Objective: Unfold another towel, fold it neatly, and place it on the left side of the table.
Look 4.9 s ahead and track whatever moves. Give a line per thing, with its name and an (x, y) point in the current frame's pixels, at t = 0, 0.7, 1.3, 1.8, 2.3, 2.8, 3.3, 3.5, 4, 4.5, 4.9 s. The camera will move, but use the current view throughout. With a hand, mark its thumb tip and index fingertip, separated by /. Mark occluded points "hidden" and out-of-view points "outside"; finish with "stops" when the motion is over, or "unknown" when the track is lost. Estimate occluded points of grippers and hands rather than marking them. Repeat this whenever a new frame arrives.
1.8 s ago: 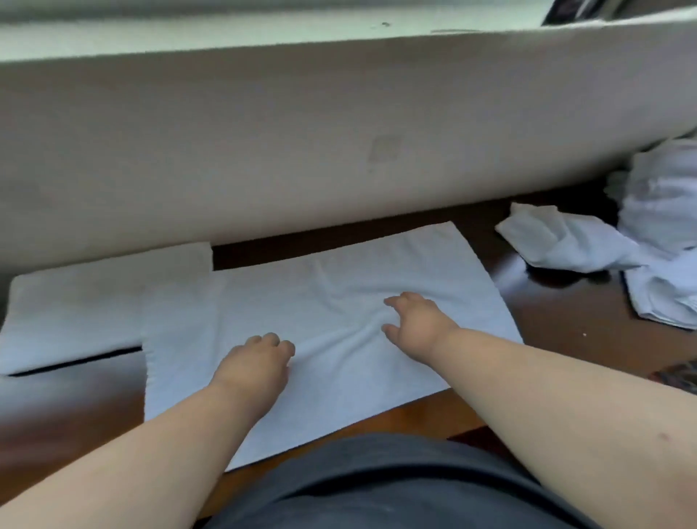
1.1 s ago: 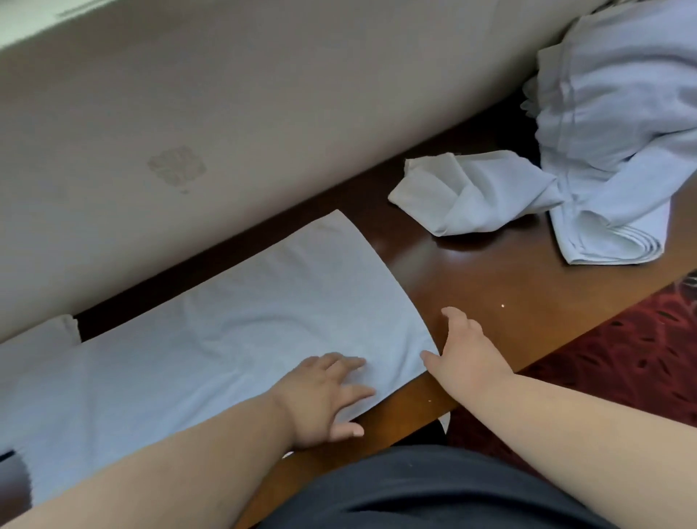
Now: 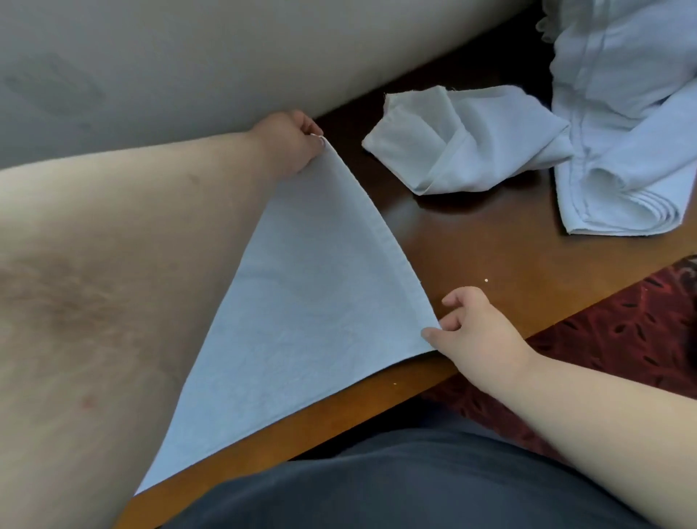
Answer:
white hemmed towel: (261, 338) (38, 412) outside (35, 417) (95, 384) (200, 302) (186, 322) (189, 331) (202, 320) (177, 376) (187, 297)
left hand: (319, 136)/(320, 136) outside outside outside (128, 446)/(134, 415) (192, 372)/(187, 345) (176, 417)/(168, 365) (193, 462)/(182, 406) (137, 468)/(144, 439) (68, 520)/(88, 504) (10, 305)/(28, 299)
right hand: (420, 327)/(440, 303) outside/(80, 523) outside (13, 384)/(21, 369) (164, 300)/(145, 261) (302, 309)/(339, 272) (253, 347)/(247, 298) (299, 396)/(284, 333) (345, 375)/(332, 361) (332, 401)/(320, 402) (236, 203)/(242, 191)

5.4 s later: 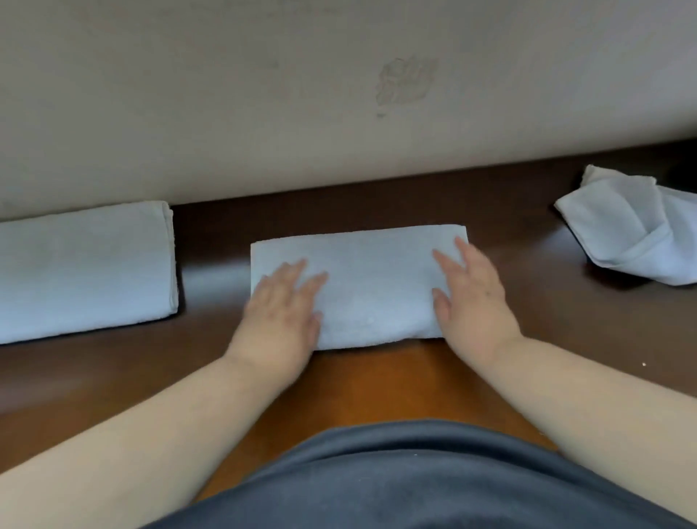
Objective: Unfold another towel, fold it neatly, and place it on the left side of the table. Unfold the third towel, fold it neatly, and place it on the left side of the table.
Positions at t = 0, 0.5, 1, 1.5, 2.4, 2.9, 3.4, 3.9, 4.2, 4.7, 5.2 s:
white hemmed towel: (365, 286) (365, 286) (365, 288) (312, 306) (65, 264) (80, 261) stops
left hand: (315, 307)/(316, 268) (283, 300)/(250, 266) (277, 286)/(263, 297) (194, 320)/(201, 280) outside outside (50, 338)/(53, 282) (236, 420)/(250, 351) (526, 512)/(548, 441) (584, 466)/(604, 389) (585, 325)/(602, 285)
right hand: (435, 289)/(436, 247) (442, 285)/(465, 254) (444, 270)/(455, 280) (407, 284)/(388, 260) (139, 269)/(137, 219) (114, 291)/(97, 243) (105, 356)/(129, 294) (434, 436)/(465, 374) outside outside outside

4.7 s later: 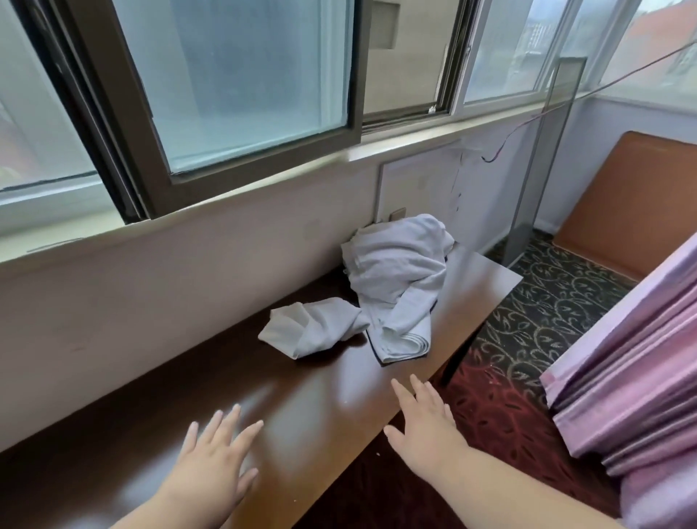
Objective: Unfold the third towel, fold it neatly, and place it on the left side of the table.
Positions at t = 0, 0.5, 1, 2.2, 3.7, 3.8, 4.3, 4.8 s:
white towel with frayed edge: (313, 327) (313, 327) (310, 336) (138, 468) (153, 488) (153, 489) (154, 487) (146, 495)
left hand: (259, 490)/(259, 430) (266, 399)/(272, 371) (310, 349)/(296, 327) (58, 510)/(71, 496) (90, 519)/(114, 472) (87, 518)/(122, 467) (139, 528)/(164, 472) (121, 523)/(118, 479)
right hand: (387, 422)/(395, 377) (356, 378)/(361, 346) (332, 330)/(327, 297) (157, 470)/(162, 464) (182, 480)/(209, 467) (176, 499)/(209, 485) (201, 444)/(200, 434) (214, 504)/(192, 467)

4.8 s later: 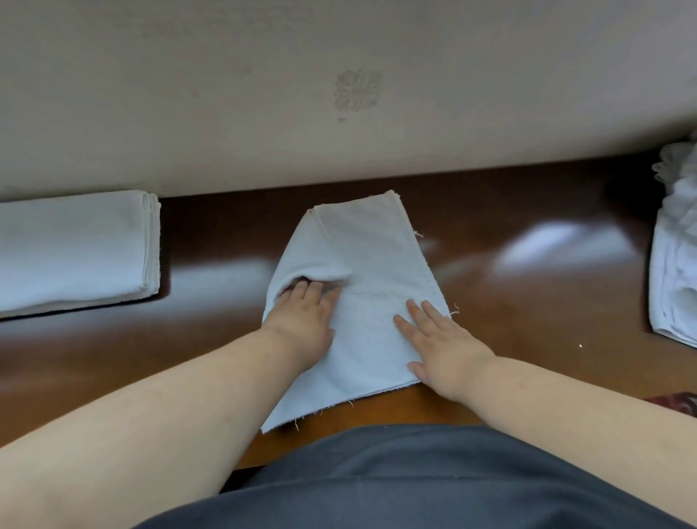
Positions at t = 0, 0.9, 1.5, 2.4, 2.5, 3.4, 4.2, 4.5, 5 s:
white towel with frayed edge: (351, 305) (374, 303) (361, 300) (369, 287) (367, 286) (394, 309) (396, 310) (401, 316) (418, 344)
left hand: (335, 323)/(335, 279) (320, 371)/(318, 314) (317, 360)/(315, 309) (308, 275)/(297, 239) (301, 293)/(283, 256) (360, 299)/(346, 244) (349, 426)/(352, 377) (319, 423)/(313, 404) (319, 438)/(317, 429)
right hand: (410, 356)/(398, 309) (295, 267)/(285, 238) (343, 238)/(351, 208) (392, 316)/(409, 282) (407, 293)/(412, 268) (420, 284)/(426, 245) (475, 412)/(485, 366) (501, 400)/(503, 374) (529, 418)/(530, 419)

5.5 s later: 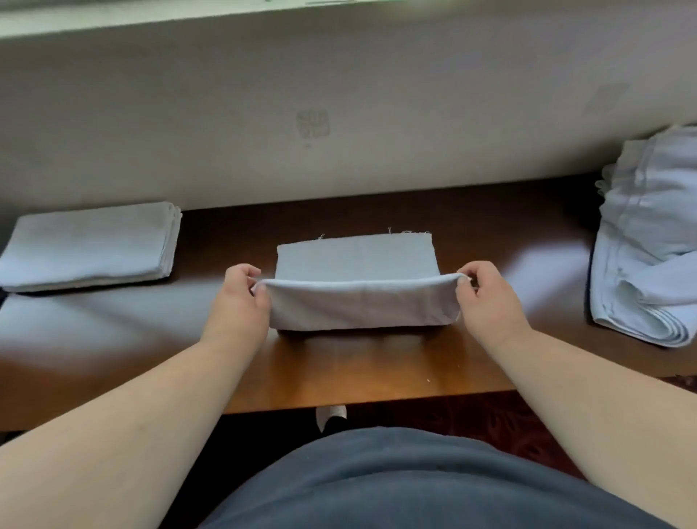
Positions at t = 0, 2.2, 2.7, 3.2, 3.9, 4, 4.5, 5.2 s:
white towel with frayed edge: (359, 286) (367, 274) (286, 273) (87, 255) (82, 235) (81, 232) (90, 239) (78, 233)
right hand: (464, 278)/(459, 279) (427, 254)/(430, 219) (352, 255)/(353, 220) (173, 248)/(170, 218) (155, 233)/(167, 208) (155, 228)/(166, 205) (154, 235)/(178, 236) (123, 268)/(119, 244)

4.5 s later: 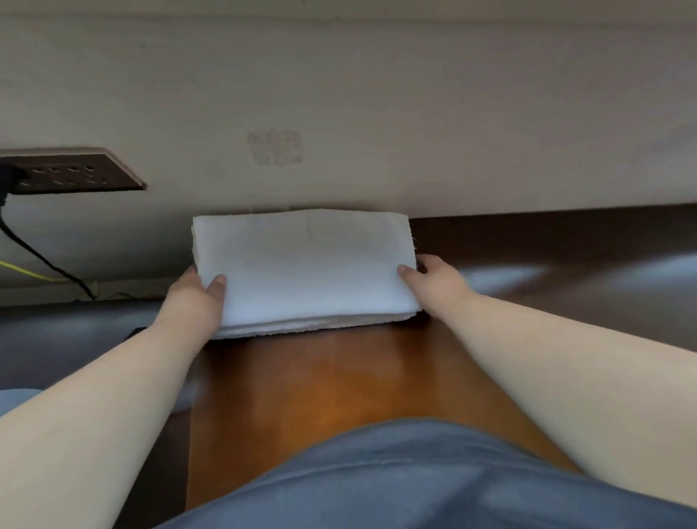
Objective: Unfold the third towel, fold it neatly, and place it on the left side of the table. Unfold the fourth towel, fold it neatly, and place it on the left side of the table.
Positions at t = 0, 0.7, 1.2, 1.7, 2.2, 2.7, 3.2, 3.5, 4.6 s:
white towel with frayed edge: (307, 266) (311, 264) (311, 264) (311, 269) (322, 272) (315, 267) (315, 273) (315, 273) hidden
left hand: (217, 274)/(202, 270) (259, 331)/(260, 310) (236, 344)/(245, 314) (240, 332)/(243, 317) (256, 345)/(255, 316) (261, 345)/(254, 308) (282, 355)/(269, 292) (404, 335)/(386, 275) outside
right hand: (400, 264)/(409, 259) (366, 309)/(350, 274) (406, 321)/(395, 296) (402, 335)/(390, 286) (391, 224)/(403, 207) (421, 216)/(425, 199) (391, 277)/(398, 224) (473, 306)/(478, 251) outside

